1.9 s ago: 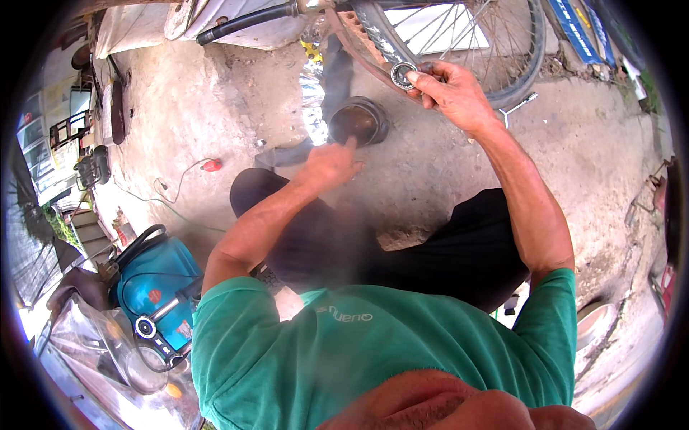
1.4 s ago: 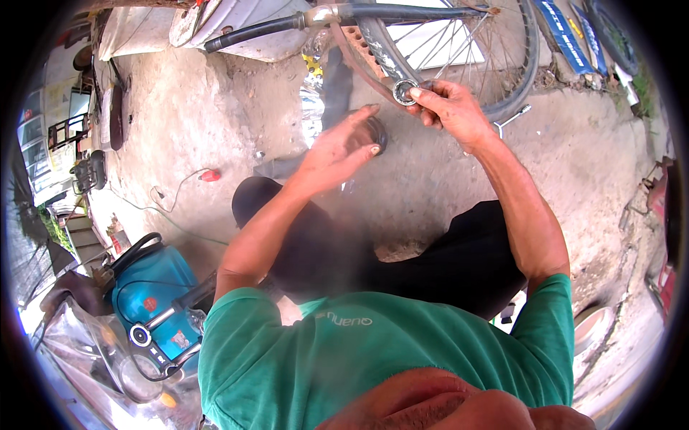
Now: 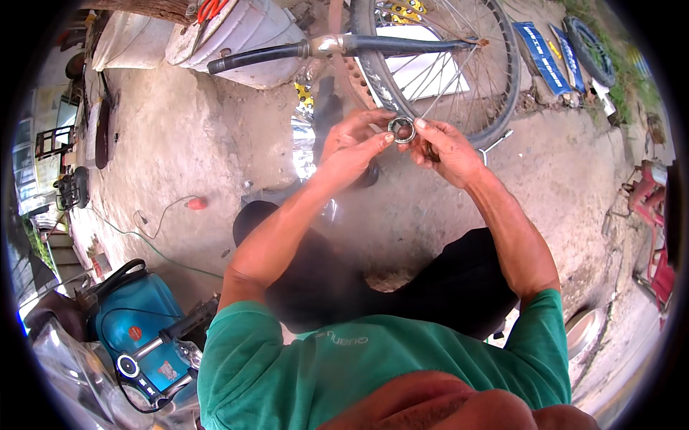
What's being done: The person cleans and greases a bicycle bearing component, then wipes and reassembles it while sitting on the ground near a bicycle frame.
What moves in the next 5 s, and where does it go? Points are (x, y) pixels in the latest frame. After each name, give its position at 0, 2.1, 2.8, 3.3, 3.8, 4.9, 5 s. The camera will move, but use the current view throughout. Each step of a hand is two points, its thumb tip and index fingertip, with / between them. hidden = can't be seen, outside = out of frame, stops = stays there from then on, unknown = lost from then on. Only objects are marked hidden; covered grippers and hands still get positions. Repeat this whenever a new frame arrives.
metal bearing rings: (402, 130) (420, 120) (426, 118) stops
left hand: (391, 138)/(394, 118) (369, 125)/(395, 120) (411, 172)/(411, 108) (408, 175)/(418, 120) (410, 165)/(413, 115) (382, 126)/(406, 101) (413, 155)/(405, 102)
right hand: (416, 120)/(403, 136) (416, 134)/(420, 114) (438, 117)/(425, 117) (440, 111)/(430, 108) (435, 120)/(427, 103) (430, 122)/(427, 110) (436, 117)/(426, 112)

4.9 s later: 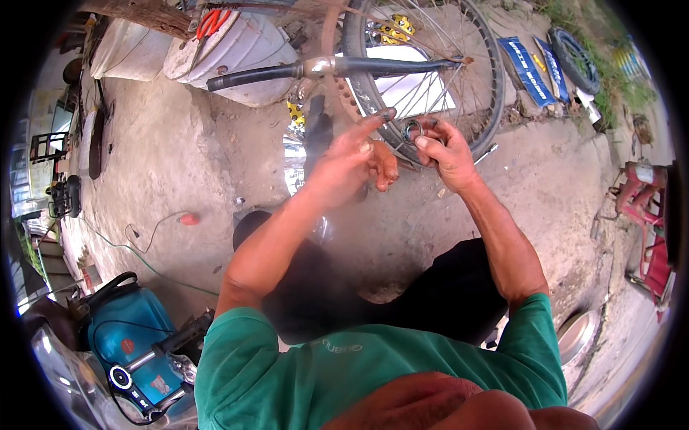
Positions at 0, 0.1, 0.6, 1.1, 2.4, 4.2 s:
metal bearing rings: (415, 131) (416, 131) (408, 144) (417, 127) (427, 128) (407, 156)
left hand: (372, 144)/(394, 120) (401, 171)/(393, 121) (395, 185)/(400, 127) (395, 178)/(392, 119) (339, 113)/(333, 106) (234, 48)/(233, 41)
right hand: (417, 139)/(414, 127) (423, 134)/(413, 129) (418, 136)/(406, 144) (430, 128)/(416, 129) (438, 124)/(424, 125) (421, 154)/(405, 159)

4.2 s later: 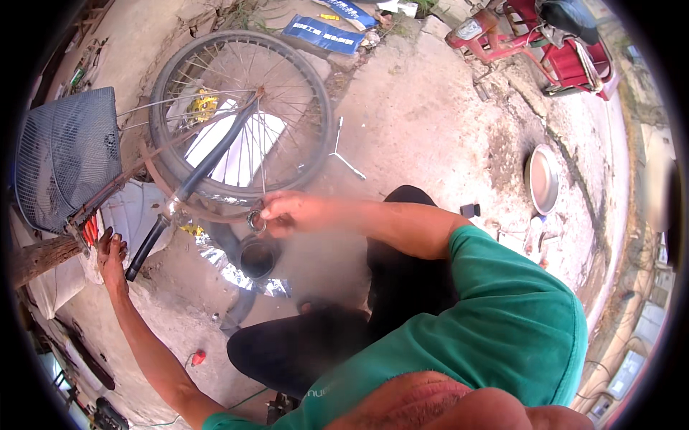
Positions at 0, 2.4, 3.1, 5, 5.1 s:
metal bearing rings: (257, 221) (377, 203) (409, 178) (502, 82) (500, 88)
bicycle fork with wheel and wire basket: (178, 167) (145, 76) outside (238, 48) (250, 44)
left hand: (115, 236)/(110, 229) (49, 158)/(57, 178) unknown
right hand: (262, 213)/(259, 223) (382, 202)/(364, 202) (386, 138)/(380, 168) (474, 65)/(478, 79) (479, 69)/(483, 84)

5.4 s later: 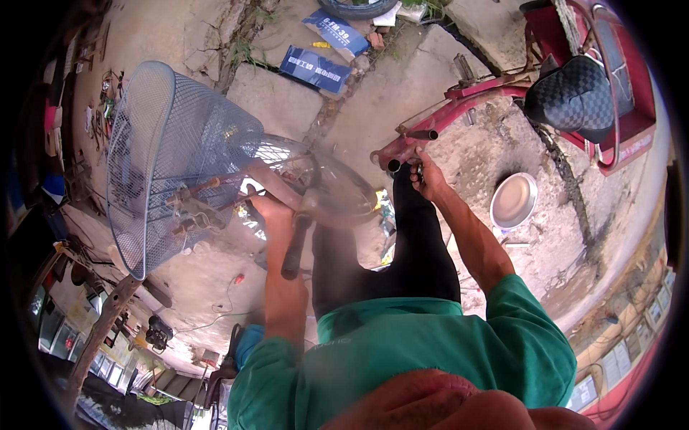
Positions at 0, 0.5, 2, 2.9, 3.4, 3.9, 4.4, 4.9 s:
bicycle fork with wheel and wire basket: (253, 183) (252, 192) (305, 202) (331, 205) (339, 207) (333, 210) (336, 213) (334, 215)
red tricycle frame with black saddle: (544, 91) (541, 88) (552, 96) (560, 90) (556, 84) (556, 86) (554, 88) (551, 90)
left hand: (247, 182)/(267, 166) (250, 192)/(266, 177) (304, 188)/(309, 174) (330, 203)/(333, 188) (331, 192)/(334, 177) (328, 190)/(330, 179) (334, 181)/(334, 171) (330, 186)/(330, 175)
right hand: (418, 150)/(412, 162) (415, 136)/(409, 146) (498, 145)/(480, 166) (500, 139)/(485, 156) (493, 133)/(482, 151) (486, 131)/(474, 151) (476, 134)/(464, 152) (464, 133)/(449, 149)

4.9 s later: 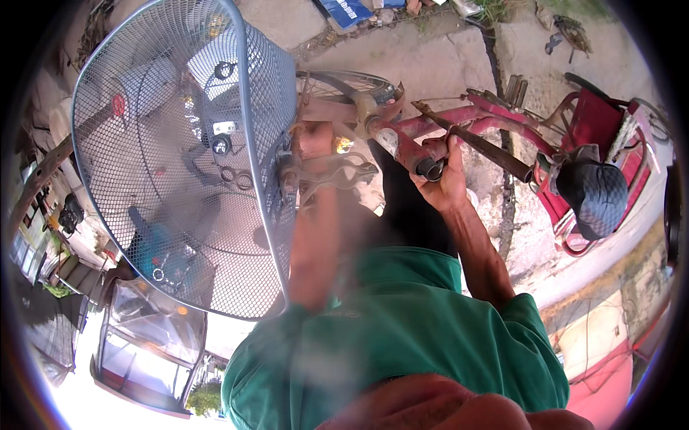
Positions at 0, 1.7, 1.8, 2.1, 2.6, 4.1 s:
metal bearing rings: hidden (432, 156) (432, 155) (435, 149) (435, 144) (458, 160)
bicycle fork with wheel and wire basket: (280, 145) (282, 87) (281, 81) (315, 54) (369, 25) (382, 31)
red tricycle frame with black saddle: (549, 150) (561, 159) (561, 159) (555, 161) (559, 157) (560, 167)
left hand: (290, 114)/(295, 103) (286, 87)/(293, 73) (288, 93)/(294, 83) (310, 110)/(309, 100) (362, 90)/(355, 78) (356, 105)/(349, 87)
right hand: (455, 135)/(432, 141) (451, 123)/(431, 132) (451, 122)/(431, 131) (456, 117)/(433, 122) (455, 113)/(428, 115) (441, 160)/(450, 140)

